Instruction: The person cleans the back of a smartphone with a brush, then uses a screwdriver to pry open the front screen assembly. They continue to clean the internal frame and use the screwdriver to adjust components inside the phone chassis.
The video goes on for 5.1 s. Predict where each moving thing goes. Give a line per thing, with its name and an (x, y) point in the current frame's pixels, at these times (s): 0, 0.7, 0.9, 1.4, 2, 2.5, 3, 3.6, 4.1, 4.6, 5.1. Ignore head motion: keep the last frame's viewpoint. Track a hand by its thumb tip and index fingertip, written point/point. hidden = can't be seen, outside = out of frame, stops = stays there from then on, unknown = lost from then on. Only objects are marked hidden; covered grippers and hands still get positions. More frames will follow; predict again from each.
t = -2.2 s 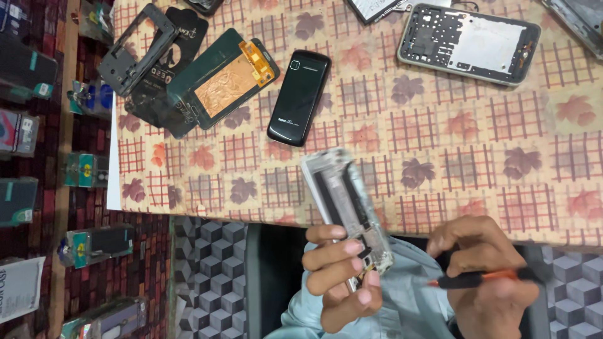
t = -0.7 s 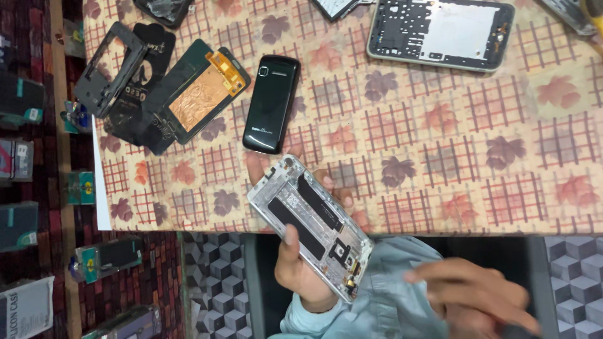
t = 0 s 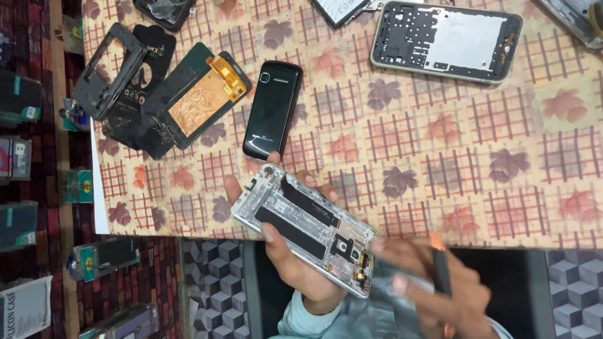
silver smartphone chassis: (305, 230) (348, 211) (350, 209) (346, 212) (348, 208) (341, 214) (344, 198) (338, 221) (340, 213) (339, 222) (339, 227)
black and orange screwdriver: (441, 275) (507, 299) (507, 271) (500, 250) (496, 249) (484, 251) (510, 249) (461, 255) (455, 251) stops
left hand: (262, 225)/(229, 182) (362, 227)/(263, 162) (397, 246)/(289, 156) (415, 249)/(270, 184) (425, 246)/(260, 181) (388, 225)/(280, 187) (366, 209)/(262, 182) (255, 236)/(266, 189) (292, 201)/(268, 183) (273, 211)/(265, 187) (283, 210)/(267, 192)
right hand: (407, 302)/(396, 268) (413, 278)/(414, 261) (425, 273)/(422, 255) (438, 269)/(426, 260) (435, 268)/(422, 252) (417, 260)/(413, 246) (488, 256)/(469, 248) (436, 244)/(423, 228) (436, 239)/(428, 229) stops

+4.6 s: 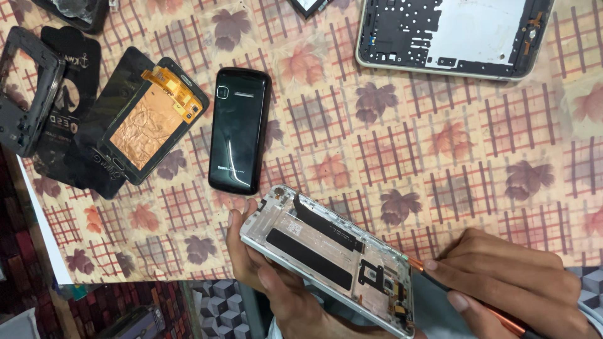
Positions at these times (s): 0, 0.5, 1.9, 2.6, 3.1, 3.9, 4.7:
silver smartphone chassis: (329, 258) (329, 259) (334, 258) (337, 259) (339, 260) (339, 263) (339, 265)
black and orange screwdriver: (466, 297) (468, 301) (458, 300) (474, 303) (478, 308) (484, 304) (484, 306)
left hand: (245, 266)/(236, 217) (259, 256)/(240, 218) (419, 310)/(283, 249) (428, 319)/(286, 244) (431, 324)/(286, 247) (427, 319)/(284, 249) (429, 324)/(277, 252)
right hand: (447, 281)/(435, 264) (447, 281)/(434, 269) (434, 281)/(426, 263) (444, 280)/(431, 259) (448, 284)/(435, 260) (459, 292)/(438, 262) (459, 295)/(436, 265)

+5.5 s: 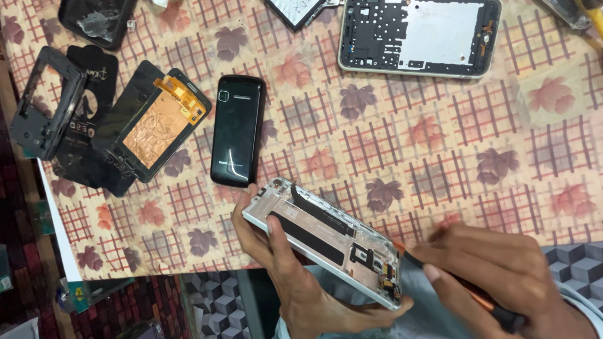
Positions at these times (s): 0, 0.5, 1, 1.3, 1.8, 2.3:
black and orange screwdriver: (454, 282) (458, 284) (421, 267) (443, 275) (438, 260) (438, 262)
right hand: (433, 271)/(412, 244) (432, 273)/(410, 240) (408, 265)/(394, 237) (417, 269)/(398, 237) (427, 262)/(404, 235) (421, 265)/(393, 244)

